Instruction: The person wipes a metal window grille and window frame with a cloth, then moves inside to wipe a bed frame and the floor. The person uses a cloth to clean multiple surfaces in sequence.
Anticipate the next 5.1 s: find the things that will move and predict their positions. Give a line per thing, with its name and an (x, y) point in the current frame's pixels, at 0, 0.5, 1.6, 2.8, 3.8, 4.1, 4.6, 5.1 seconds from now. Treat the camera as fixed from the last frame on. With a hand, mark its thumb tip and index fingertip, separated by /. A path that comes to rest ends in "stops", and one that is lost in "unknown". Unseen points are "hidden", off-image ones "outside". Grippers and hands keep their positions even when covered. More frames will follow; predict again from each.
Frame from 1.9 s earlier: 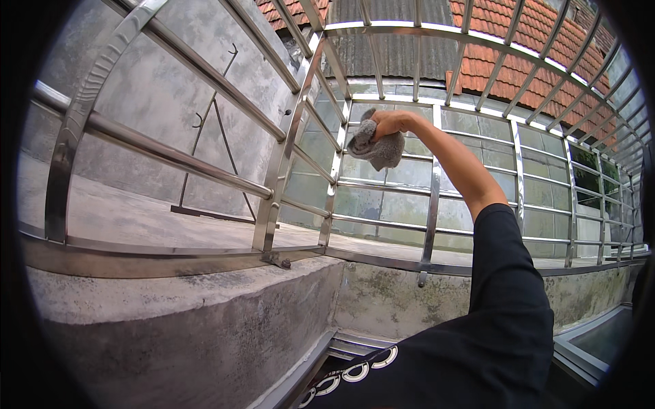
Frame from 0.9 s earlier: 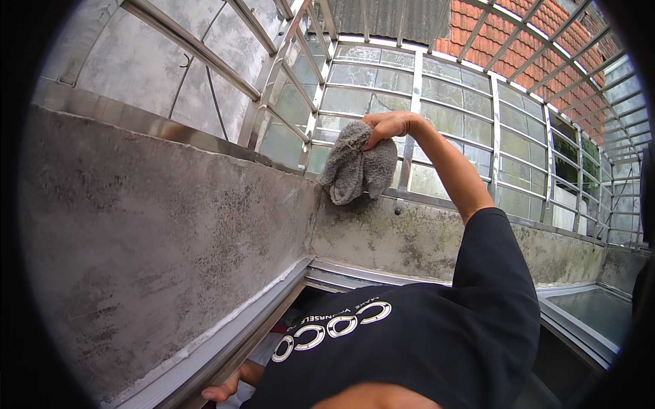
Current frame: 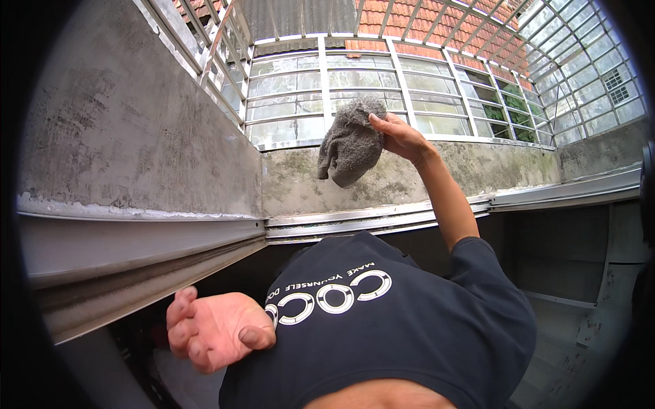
grey cleaning cloth: (351, 143) (350, 172) (414, 125) (448, 145) (472, 145) (459, 153) (469, 143) (457, 164)
left hand: (239, 318)/(186, 327) (314, 171)/(315, 174) (430, 83)/(437, 62) (441, 125)/(446, 130) (475, 165)/(461, 158) (462, 161)/(452, 160) (476, 159)/(487, 161) (413, 140)/(409, 124)
right hand: (366, 120)/(350, 120) (368, 158)/(359, 145) (430, 153)/(419, 156) (459, 146)/(459, 142) (483, 108)/(483, 107) (468, 132)/(465, 115) (470, 107)/(467, 102) (460, 129)/(457, 117)

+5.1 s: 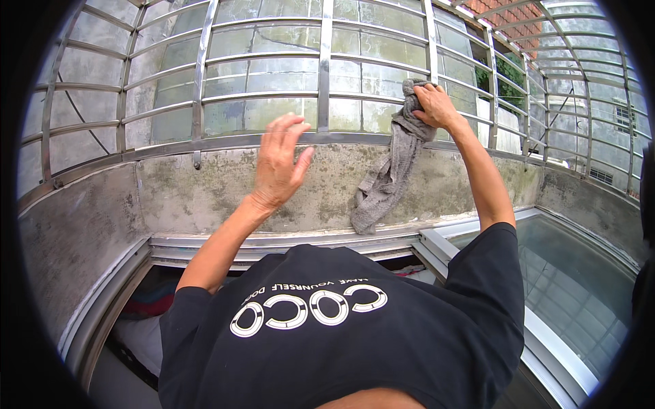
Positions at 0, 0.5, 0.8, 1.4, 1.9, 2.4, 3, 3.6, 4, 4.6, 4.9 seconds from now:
grey cleaning cloth: (397, 162) (374, 161) (389, 161) (383, 158) (383, 154) (374, 151) (371, 148) (360, 148) (428, 116) (392, 137) (385, 136)
left hand: (308, 150)/(303, 126) (196, 103)/(181, 108) (203, 107)/(191, 117) (203, 105)/(192, 115) (203, 104)/(193, 115) (202, 103)/(192, 115) (203, 103)/(193, 115) (204, 99)/(194, 110) (204, 100)/(193, 112) (203, 108)/(192, 116) (203, 107)/(192, 117)
right hand: (416, 113)/(416, 95) (346, 105)/(348, 90) (395, 108)/(396, 94) (383, 102)/(385, 93) (403, 104)/(407, 96) (394, 107)/(397, 93) (380, 104)/(382, 89) (349, 97)/(350, 81) (478, 90)/(467, 75) (396, 78)/(403, 63) (359, 70)/(368, 58)

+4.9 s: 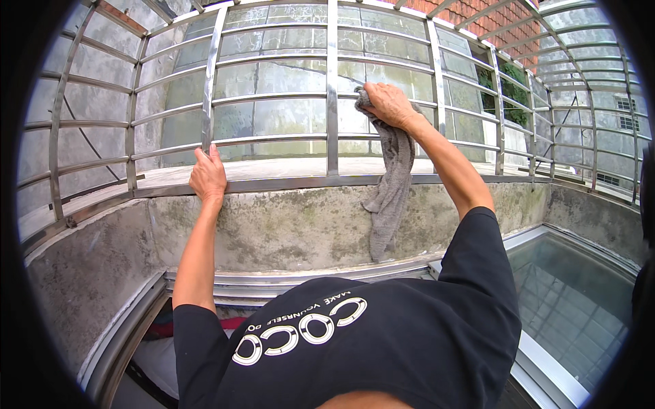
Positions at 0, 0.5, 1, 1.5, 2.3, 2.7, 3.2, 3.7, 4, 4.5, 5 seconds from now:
grey cleaning cloth: (394, 172) (401, 170) (396, 168) (396, 167) (390, 157) (442, 111) (421, 130) (387, 132) (420, 132) (405, 129) (415, 109)
left hand: (214, 146)/(203, 154) (212, 146)/(202, 154) (213, 146)/(203, 152) (213, 144)/(202, 152) (285, 164)/(262, 139) (410, 181)/(408, 173) (399, 179)/(396, 171) (396, 179)/(393, 172) (399, 180)/(396, 173) (394, 178)/(392, 171) (394, 176)/(395, 165)
right hand: (367, 106)/(375, 93) (390, 107)/(398, 97) (396, 108)/(402, 96) (414, 104)/(415, 97) (412, 100)/(415, 92) (479, 62)/(474, 51) (407, 79)/(412, 65) (347, 65)/(348, 59) (407, 75)/(410, 67) (392, 68)/(390, 63) (425, 41)/(434, 26)

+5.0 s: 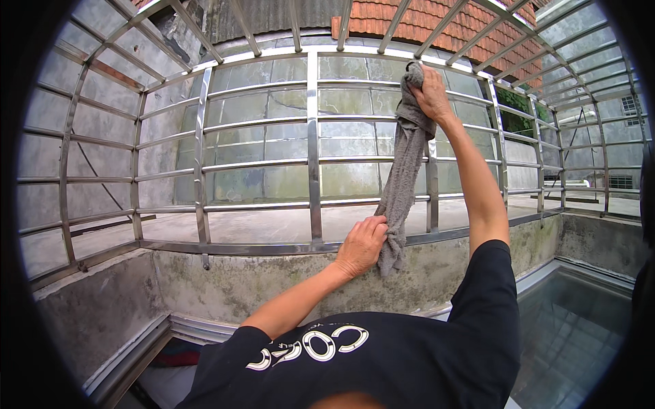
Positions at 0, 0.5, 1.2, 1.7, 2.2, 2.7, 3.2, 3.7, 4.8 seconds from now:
grey cleaning cloth: (406, 164) (410, 159) (405, 165) (372, 160) (396, 163) (373, 155) (380, 121) (338, 101) (361, 111)
left hand: (384, 236)/(385, 226) (384, 237)/(385, 227) (381, 236)/(389, 219) (377, 237)/(386, 218) (377, 240)/(389, 219) (376, 232)/(383, 217) (341, 152)/(346, 138) (342, 169)/(347, 159) (342, 168)/(346, 158)
right hand: (416, 83)/(425, 65) (426, 73)/(433, 59) (417, 91)/(411, 83) (342, 87)/(338, 79) (397, 88)/(393, 82) (377, 72)/(379, 64) (399, 60)/(414, 66) (336, 58)/(342, 60) (357, 54)/(378, 64)

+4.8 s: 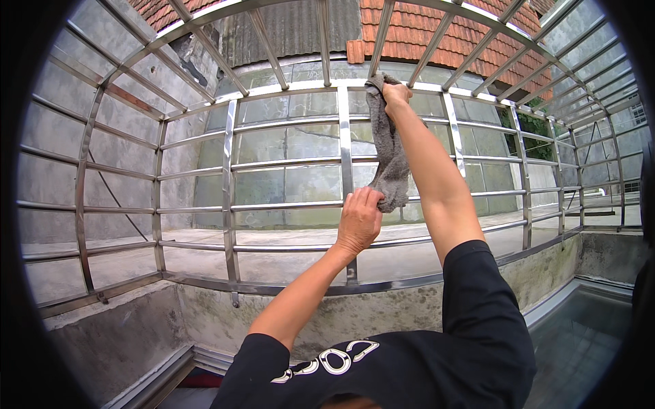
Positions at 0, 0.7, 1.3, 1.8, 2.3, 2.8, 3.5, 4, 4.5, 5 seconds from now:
grey cleaning cloth: (388, 148) (386, 146) (400, 153) (386, 127) (370, 171) (340, 271) (264, 357) (248, 371) (242, 386) (230, 353)
left hand: (373, 209)/(377, 199) (374, 208)/(377, 198) (372, 209)/(376, 199) (375, 211)/(378, 199) (373, 207)/(376, 198) (292, 312)/(294, 306) (237, 378)/(253, 368) (214, 346)/(235, 344) (206, 391)/(194, 359) (205, 338)/(218, 327)
right hand: (380, 87)/(401, 96) (404, 85)/(400, 86) (405, 93)/(417, 92) (341, 83)/(342, 69) (334, 136)/(329, 135) (371, 203)/(359, 193) (298, 317)/(287, 300) (261, 377)/(251, 359) (273, 387)/(265, 359) (197, 389)/(188, 382)

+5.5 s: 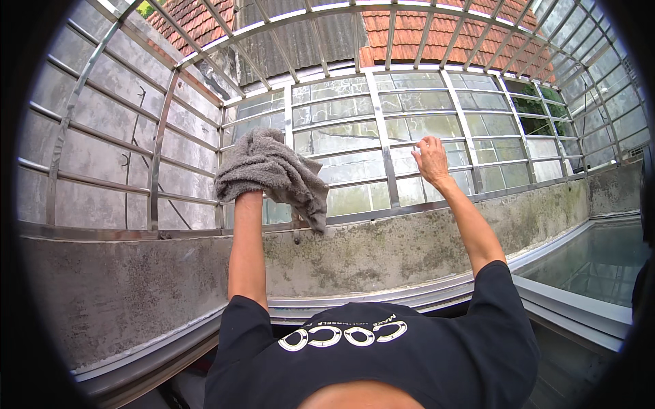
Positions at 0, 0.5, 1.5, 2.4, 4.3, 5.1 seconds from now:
grey cleaning cloth: (271, 172) (332, 92) (304, 120) (318, 118) (365, 140) (354, 145)
left hand: (251, 137)/(261, 132) (344, 78)/(343, 82) (302, 109)/(305, 106) (327, 109)/(325, 103) (359, 130)/(365, 121) (364, 158)/(367, 142)
right hand: (412, 154)/(416, 148) (421, 166)/(421, 164) stops

